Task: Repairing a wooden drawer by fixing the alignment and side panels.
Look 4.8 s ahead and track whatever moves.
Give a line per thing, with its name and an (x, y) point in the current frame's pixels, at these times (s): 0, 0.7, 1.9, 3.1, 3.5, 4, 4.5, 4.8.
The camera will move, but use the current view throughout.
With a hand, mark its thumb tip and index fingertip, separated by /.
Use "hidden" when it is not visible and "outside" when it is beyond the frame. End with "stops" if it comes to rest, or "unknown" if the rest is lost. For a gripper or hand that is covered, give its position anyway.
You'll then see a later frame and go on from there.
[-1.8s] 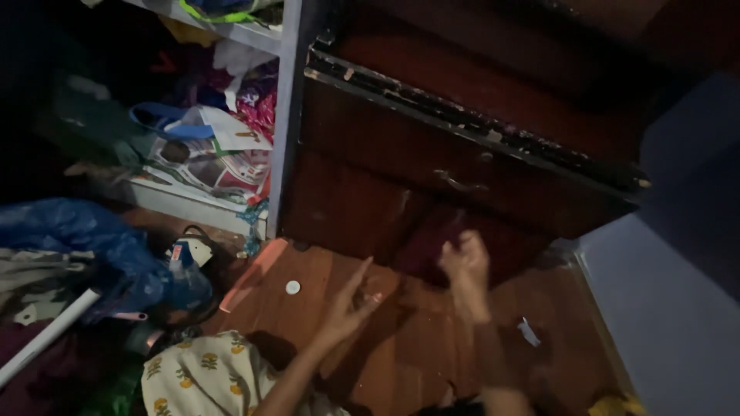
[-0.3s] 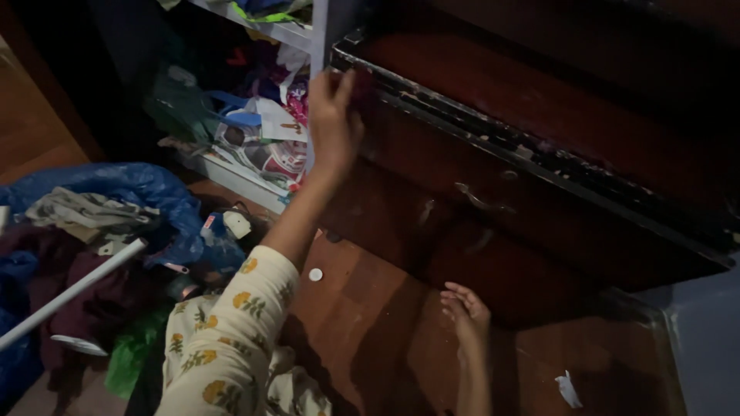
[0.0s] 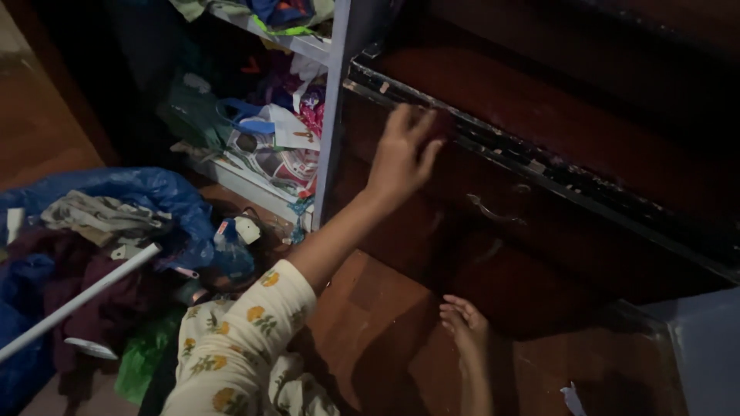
maroon cloth: (437, 121) (541, 138) (538, 133) hidden hidden hidden (590, 194) (672, 239)
left hand: (429, 140)/(426, 103) (533, 158)/(541, 139) (482, 93)/(467, 61) (590, 135)/(558, 109) (594, 153)/(568, 111) (557, 225)/(583, 147) (560, 219)/(587, 137) (559, 226)/(604, 136)
right hand: (450, 305)/(447, 295) (527, 239)/(526, 229) (539, 136)/(539, 121) (575, 146)/(560, 121) (672, 174)/(670, 157) (604, 238)/(602, 203) (590, 211)/(590, 192) (677, 254)/(677, 239)

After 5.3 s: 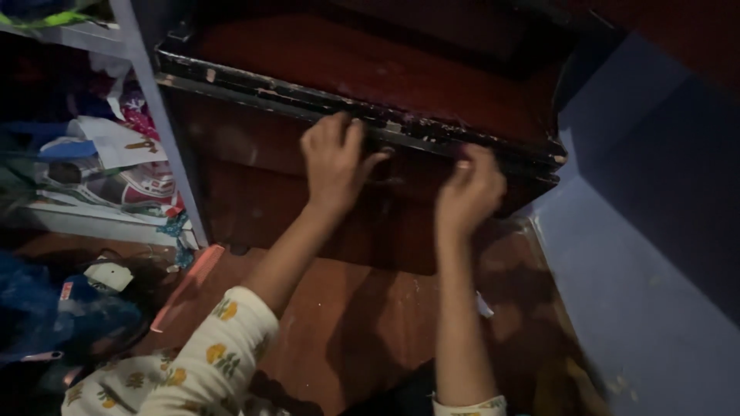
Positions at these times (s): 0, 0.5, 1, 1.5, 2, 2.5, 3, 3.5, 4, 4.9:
maroon cloth: (465, 150) (421, 130) (461, 151) (317, 123) (349, 177) (313, 186) (314, 186) (356, 122) (232, 101) (241, 98)
left hand: (383, 157)/(369, 124) (290, 150)/(297, 134) (286, 156)/(295, 138) (277, 169)/(297, 135) (341, 220)/(327, 154) (323, 212)/(317, 182) (325, 214)/(321, 183) (350, 164)/(361, 113) (254, 128)/(249, 94) (249, 125)/(247, 95)
right hand: (464, 160)/(468, 148) (414, 145)/(417, 136) (461, 169)/(452, 157) (310, 140)/(305, 131) (362, 185)/(368, 175) (380, 174)/(383, 171) (383, 156)/(385, 160) (372, 203)/(377, 191) (365, 200)/(368, 186) (360, 186)/(367, 187)

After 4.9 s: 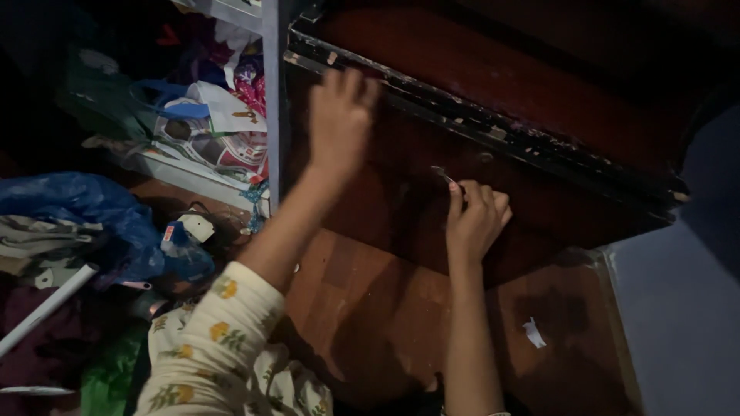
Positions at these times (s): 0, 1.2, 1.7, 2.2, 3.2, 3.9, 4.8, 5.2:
maroon cloth: (361, 79) (331, 66) (389, 93) (436, 120) hidden hidden hidden hidden
dark wooden drawer with metal handle: (460, 171) (460, 171) (460, 171) (460, 171) (448, 190) (447, 191) (444, 182) (442, 184)
left hand: (361, 106)/(367, 76) (335, 95)/(338, 62) (389, 136)/(401, 97) (430, 147)/(452, 113) (429, 161)/(444, 126) (429, 163)/(445, 128) (454, 174)/(465, 137) (458, 169)/(462, 143)
right hand: (452, 185)/(458, 187) (457, 187)/(461, 192) (438, 255)/(456, 231) (505, 174)/(535, 157) (478, 177)/(493, 148) (490, 155)/(496, 145) (469, 179)/(485, 144) (465, 175)/(477, 144)

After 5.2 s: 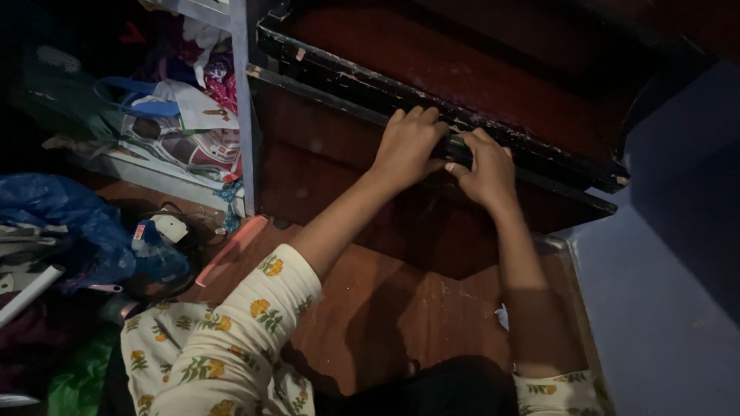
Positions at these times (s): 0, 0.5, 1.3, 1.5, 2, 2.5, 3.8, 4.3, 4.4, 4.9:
maroon cloth: hidden hidden hidden hidden (393, 105) (385, 46) (414, 271) (404, 106) (350, 104) (491, 156)
dark wooden drawer with metal handle: (425, 176) (423, 176) (424, 176) (423, 172) (443, 165) (453, 168) stops
left hand: (440, 162)/(443, 137) (439, 164)/(442, 141) (441, 163)/(442, 139) (439, 160)/(447, 132) (391, 135)/(403, 62) (397, 47)/(386, 22) (375, 270)/(369, 237) (326, 198)/(307, 143) (323, 203)/(315, 148) (325, 225)/(313, 164)
right hand: (446, 168)/(456, 138) (457, 164)/(460, 141) (468, 138)/(463, 129) (469, 138)/(467, 132) (470, 170)/(521, 121) (444, 218)/(470, 196) (409, 276)/(420, 260) (358, 103)/(367, 63) (327, 98)/(315, 51) (503, 156)/(502, 146)

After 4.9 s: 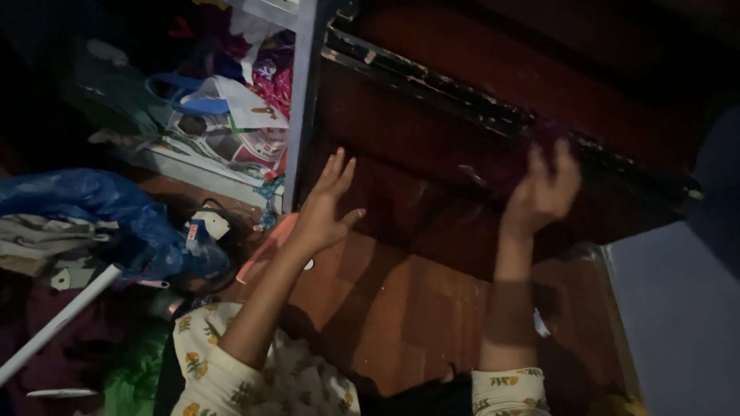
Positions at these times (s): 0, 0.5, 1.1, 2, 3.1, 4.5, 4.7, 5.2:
maroon cloth: (530, 155) (536, 242) (498, 271) (401, 264) (426, 262) (407, 254) (390, 271) (385, 272)
dark wooden cabinet door: (376, 199) (376, 199) (376, 199) (340, 215) (339, 211) (366, 206) stops
left hand: (362, 214)/(354, 156) (383, 271)/(383, 226) (425, 202)/(412, 173) (395, 288)/(380, 237) (366, 282)/(387, 234) stops
right hand: (542, 156)/(541, 146) (549, 237)/(546, 232) (505, 268)/(516, 259) (421, 261)/(412, 247) (443, 252)/(446, 245) (420, 248)/(413, 244) (396, 275)/(390, 274) (386, 280)/(382, 273)

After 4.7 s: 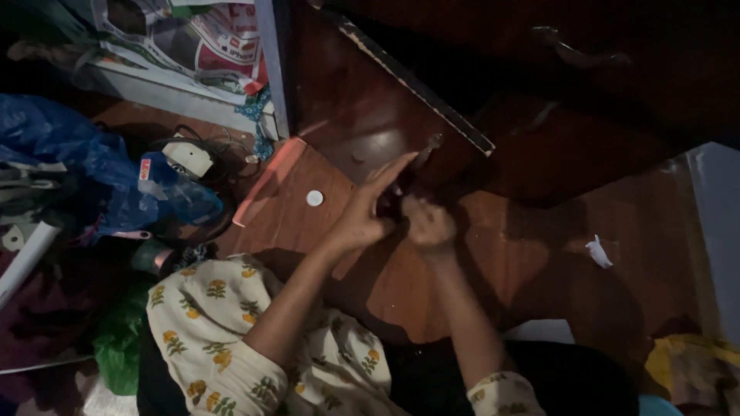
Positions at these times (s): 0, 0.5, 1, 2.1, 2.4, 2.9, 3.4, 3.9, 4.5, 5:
maroon cloth: (414, 196) (408, 198) (410, 206) (420, 184) (479, 195) (452, 192) (486, 221) (405, 210) (386, 90) (381, 64)
dark wooden cabinet door: (372, 110) (372, 114) (372, 114) (377, 113) (376, 117) (375, 118) (364, 125) (363, 121) (387, 138) (388, 138)
left hand: (389, 216)/(413, 153) (386, 218)/(410, 151) (391, 220)/(412, 155) (388, 222)/(417, 156) (390, 220)/(417, 155) (392, 219)/(415, 159) (411, 228)/(407, 149) (413, 211)/(416, 184) (358, 86)/(344, 29) (386, 83)/(396, 53)
right hand: (423, 201)/(414, 200) (409, 208)/(404, 200) (412, 210)/(410, 205) (440, 186)/(428, 187) (453, 208)/(470, 206) (450, 182)/(440, 172) (497, 226)/(488, 220) (484, 163)/(509, 149) (445, 169)/(471, 135) (452, 177)/(479, 144)

